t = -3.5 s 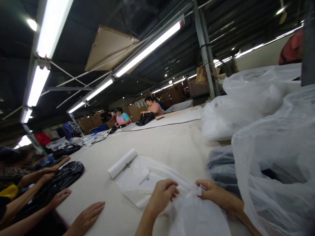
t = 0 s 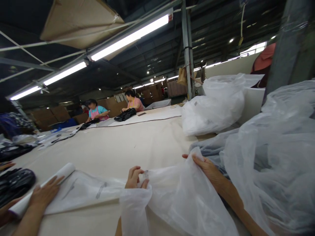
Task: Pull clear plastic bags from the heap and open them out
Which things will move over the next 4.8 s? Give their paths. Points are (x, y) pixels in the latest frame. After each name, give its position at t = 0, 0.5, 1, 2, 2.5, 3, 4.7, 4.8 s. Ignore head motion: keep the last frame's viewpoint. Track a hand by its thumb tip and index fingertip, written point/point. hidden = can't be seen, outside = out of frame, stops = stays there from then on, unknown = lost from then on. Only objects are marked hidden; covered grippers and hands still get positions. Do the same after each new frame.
bunch of clear printed plastic bags: (187, 200) (219, 213) (151, 212) (177, 222) (199, 209) (200, 209) (169, 227) (170, 227)
roll of clear plastic bags with loose end: (49, 187) (47, 185) (43, 188) (36, 189) (45, 188) (49, 186) (35, 193) (36, 193)
left hand: (74, 173)/(83, 177) (144, 175)/(146, 173) (150, 184)/(147, 187) (152, 180)/(154, 187) (146, 185)/(144, 191) (139, 178)/(137, 185) (134, 172)/(134, 182) (131, 170)/(130, 184)
right hand: (189, 156)/(184, 156) (188, 164)/(186, 163) outside/(155, 176) (172, 189)/(171, 195) unknown

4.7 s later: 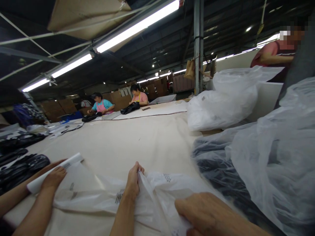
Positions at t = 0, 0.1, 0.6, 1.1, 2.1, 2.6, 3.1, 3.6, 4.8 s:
bunch of clear printed plastic bags: (172, 210) (173, 210) (181, 206) (186, 200) (184, 197) (195, 189) (183, 207) (195, 184) (200, 189)
roll of clear plastic bags with loose end: (55, 172) (56, 172) (64, 169) (62, 167) (57, 173) stops
left hand: (140, 161)/(139, 171) (137, 159)/(136, 172) (139, 167)/(137, 176) (135, 162)/(136, 162) unknown
right hand: outside/(183, 232) (195, 209)/(178, 188) (197, 177)/(193, 183) (201, 177)/(191, 179) (182, 175)/(174, 180) (200, 158)/(188, 152) (174, 172)/(179, 182) (202, 139)/(201, 143) (206, 141)/(205, 142)

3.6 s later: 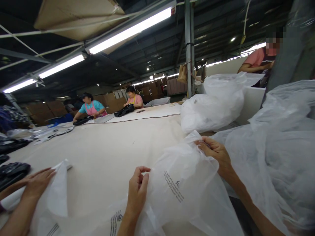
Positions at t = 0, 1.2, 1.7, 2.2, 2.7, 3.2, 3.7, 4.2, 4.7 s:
bunch of clear printed plastic bags: (190, 190) (194, 195) (206, 190) (219, 186) (172, 217) (178, 198) (188, 194) (185, 194) (181, 189)
left hand: (148, 174)/(148, 171) (153, 177)/(153, 183) (128, 173)/(130, 176) (131, 168)/(132, 173) (157, 177)/(156, 182) (146, 176)/(142, 166) (168, 203)/(174, 188) unknown

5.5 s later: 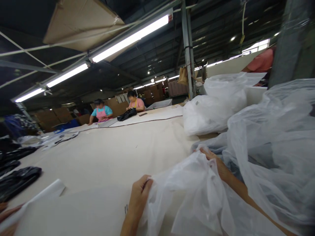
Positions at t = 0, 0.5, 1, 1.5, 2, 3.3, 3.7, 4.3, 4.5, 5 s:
bunch of clear printed plastic bags: (197, 197) (224, 201) (198, 208) (177, 214) (188, 200) (188, 200) (181, 215) (175, 229) (175, 219) (195, 199)
left hand: (151, 181)/(152, 187) (129, 177)/(129, 185) (137, 175)/(136, 184) (162, 183)/(159, 185) (147, 177)/(144, 167) (143, 177)/(145, 186) (153, 183)/(150, 190) (160, 187)/(157, 192) (157, 182)/(154, 191) (148, 182)/(146, 187)

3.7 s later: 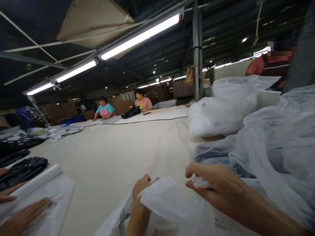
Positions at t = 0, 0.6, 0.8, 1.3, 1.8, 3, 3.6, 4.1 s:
bunch of clear printed plastic bags: (185, 211) (177, 224) (178, 214) (199, 197) (207, 200) (183, 212) (187, 202) (183, 197)
left hand: (157, 179)/(153, 185) (163, 184)/(159, 188) (161, 179)/(158, 187) (153, 177)/(150, 182) (155, 176)/(153, 184) (168, 182)/(167, 185) (153, 189)/(149, 191) (145, 182)/(141, 184)
right hand: (191, 183)/(188, 182) (167, 207)/(157, 201) (176, 181)/(174, 185) unknown

